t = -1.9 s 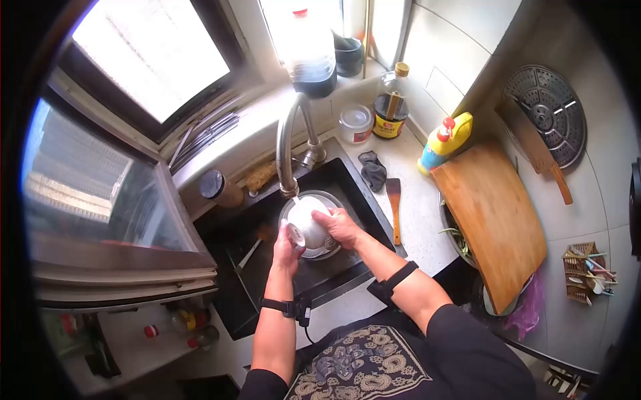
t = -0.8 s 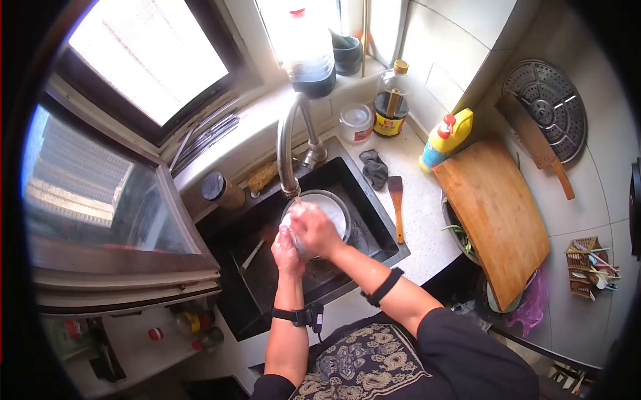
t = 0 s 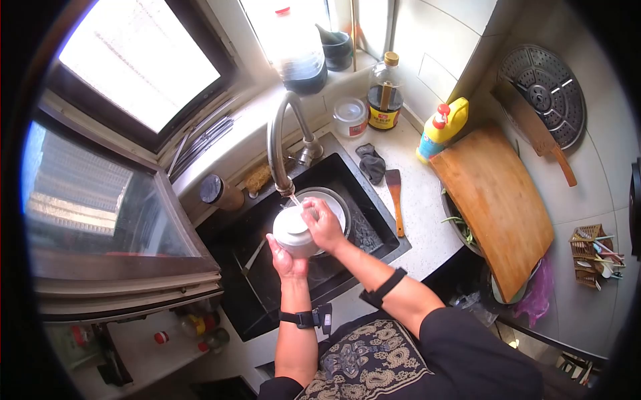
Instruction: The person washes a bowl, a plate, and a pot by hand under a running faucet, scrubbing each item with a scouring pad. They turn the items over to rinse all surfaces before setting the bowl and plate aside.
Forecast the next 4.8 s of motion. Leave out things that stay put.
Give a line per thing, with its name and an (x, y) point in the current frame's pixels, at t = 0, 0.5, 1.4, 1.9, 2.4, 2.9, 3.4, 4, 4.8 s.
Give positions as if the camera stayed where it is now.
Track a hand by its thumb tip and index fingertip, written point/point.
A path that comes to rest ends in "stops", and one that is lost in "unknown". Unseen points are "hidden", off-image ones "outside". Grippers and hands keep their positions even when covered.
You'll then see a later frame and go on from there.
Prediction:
small white ceramic bowl: (296, 230) (296, 227) (312, 225) (322, 216) (314, 237) (304, 233) (302, 221) (302, 225) (299, 230)
gray-brown scouring pad: hidden (326, 224) (330, 241) (339, 230) (328, 210) (328, 227) (328, 242) (305, 249) (305, 213)
left hand: (270, 234)/(287, 218) (266, 232)/(283, 216) (293, 213)/(293, 213) (308, 215)/(301, 205) (277, 220)/(308, 213) (279, 226)/(292, 220) (278, 229)/(293, 215) (285, 223)/(300, 220) (298, 240)/(304, 225)
right hand: (301, 214)/(302, 208) (316, 208)/(314, 206) (315, 212)/(310, 208) (330, 198)/(322, 196) (313, 216)/(313, 216) (293, 216)/(297, 210) (319, 208)/(309, 206) (304, 253)/(304, 243) (298, 225)/(298, 209)

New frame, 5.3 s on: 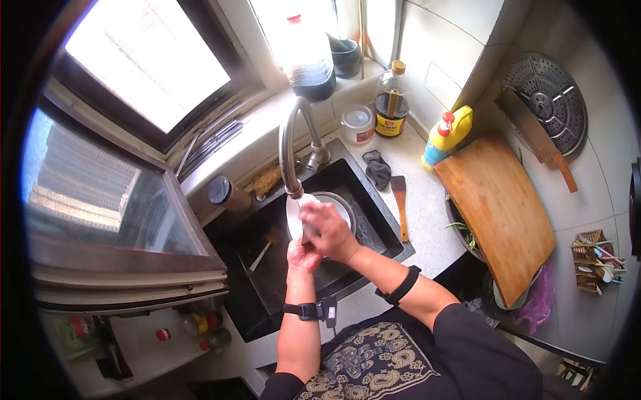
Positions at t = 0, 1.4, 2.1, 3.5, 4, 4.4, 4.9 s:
small white ceramic bowl: (301, 218) (288, 224) (270, 295) (245, 361) stops
gray-brown scouring pad: (311, 226) (353, 233) (362, 249) (353, 252) (358, 246) (357, 238) hidden
left hand: (300, 229)/(307, 215) (283, 236)/(269, 220) (266, 307)/(257, 295) (246, 342)/(245, 338) (312, 249)/(302, 245) (318, 250)/(316, 247) (312, 257)/(312, 247)
right hand: (308, 231)/(304, 218) (347, 232)/(344, 226) (356, 241)/(353, 236) (347, 246)/(346, 241) (353, 242)/(350, 234) (352, 234)/(348, 227) (330, 269)/(319, 256)

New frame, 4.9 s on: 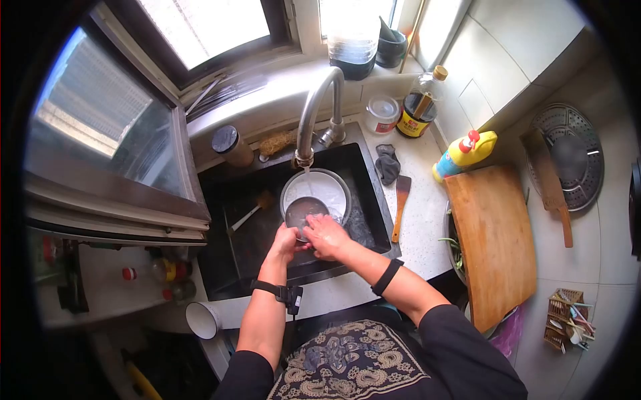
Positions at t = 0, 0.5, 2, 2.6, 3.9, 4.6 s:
gray-brown scouring pad: hidden hidden (338, 209) (393, 177) (461, 157) (463, 158)
left hand: (300, 232)/(302, 221) (291, 218)/(297, 217) (283, 218)/(296, 207) (307, 230)/(306, 221) (298, 222)/(298, 215) (296, 223)/(295, 218)
right hand: (314, 249)/(307, 233) (302, 244)/(294, 228) (331, 192)/(333, 193) (405, 166)/(403, 167) (470, 132)/(467, 139) (474, 133)/(467, 137)

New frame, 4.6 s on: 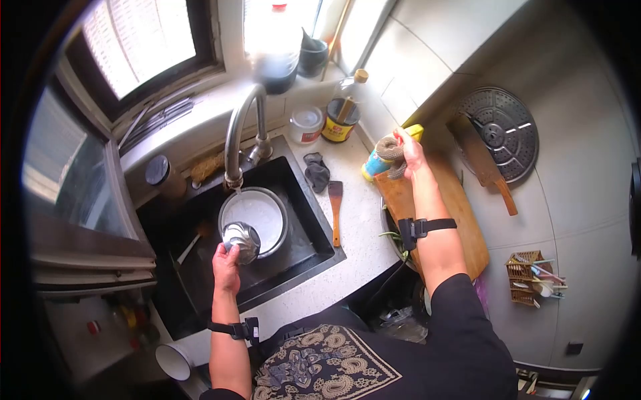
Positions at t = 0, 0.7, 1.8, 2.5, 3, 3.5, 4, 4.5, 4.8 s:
small stainless steel bowl: (241, 242) (239, 245) (237, 206) (237, 208) (239, 214) (234, 205) (244, 212) (247, 219) (251, 227)
gray-brown scouring pad: (391, 154) (369, 178) hidden (256, 221) (254, 207) (254, 214) (259, 226) (265, 239) (258, 236)
left hand: (238, 245)/(236, 240) (236, 250)/(234, 241) (241, 212)/(239, 204) (231, 219)/(232, 208) (232, 223)/(234, 210) (213, 223)/(221, 209) (227, 220)/(234, 209) (224, 232)/(234, 227) (230, 222)/(248, 224)
right hand: (398, 129)/(392, 134) (379, 155)/(363, 158) (233, 214)/(232, 206) (260, 197)/(256, 192) (247, 193)/(247, 189) (259, 187)/(257, 180) (229, 228)/(229, 213) (259, 199)/(246, 203) (246, 257)/(240, 240)

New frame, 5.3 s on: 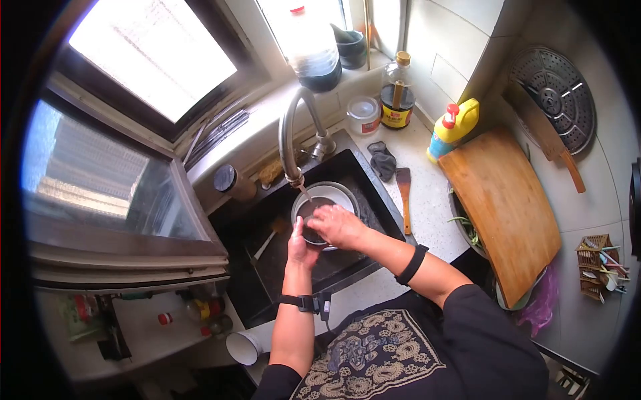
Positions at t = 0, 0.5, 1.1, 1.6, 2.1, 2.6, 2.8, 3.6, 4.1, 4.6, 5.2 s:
small stainless steel bowl: (319, 220) (325, 224) (318, 216) (317, 203) (315, 203) (309, 208) (314, 210) (260, 286) (237, 346) stops
gray-brown scouring pad: (316, 225) (312, 226) (308, 227) (327, 207) (344, 187) (301, 219) (320, 194) (341, 247) (363, 235) (365, 240) (360, 232)
left hand: (297, 217)/(315, 211) (304, 219)/(313, 215) (296, 209)/(319, 209) (288, 206)/(309, 200) (288, 212)/(299, 204) (303, 210)/(304, 201) (301, 222)/(302, 212) (257, 309)/(255, 299) (252, 350)/(246, 348) (289, 244)/(278, 239) (304, 225)/(294, 220)
right hand: (317, 230)/(314, 221) (326, 249)/(320, 236) (313, 235)/(308, 227) (318, 194)/(312, 193) (336, 181)/(345, 176) (299, 219)/(297, 209) (316, 184)/(312, 184) (332, 229)/(329, 238) (356, 217)/(352, 223) (362, 221)/(357, 226) (354, 220)/(360, 213)

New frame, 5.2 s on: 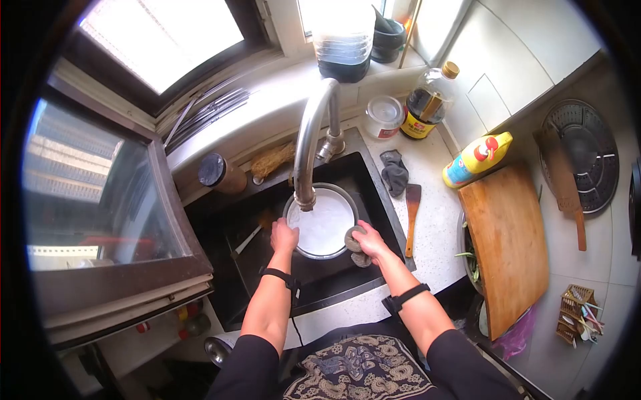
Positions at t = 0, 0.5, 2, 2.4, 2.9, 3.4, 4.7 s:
white deep plate: (322, 222) (321, 223) (316, 246) (311, 237) (307, 243) (316, 242) (327, 239)
gray-brown scouring pad: (358, 245) (355, 240) (342, 254) (305, 269) (342, 252) (321, 265) (317, 242)
left hand: (297, 229)/(285, 221) (296, 231)/(287, 227) (277, 254)/(290, 242) (277, 254)/(289, 240) (277, 253)/(284, 240) (279, 254)/(293, 244) (285, 251)/(304, 240)
right hand: (353, 233)/(359, 223) (350, 227)/(356, 220) (335, 260)/(337, 251) (306, 269)/(303, 259) (335, 255)/(333, 250) (308, 282)/(293, 268) (303, 262)/(296, 248)

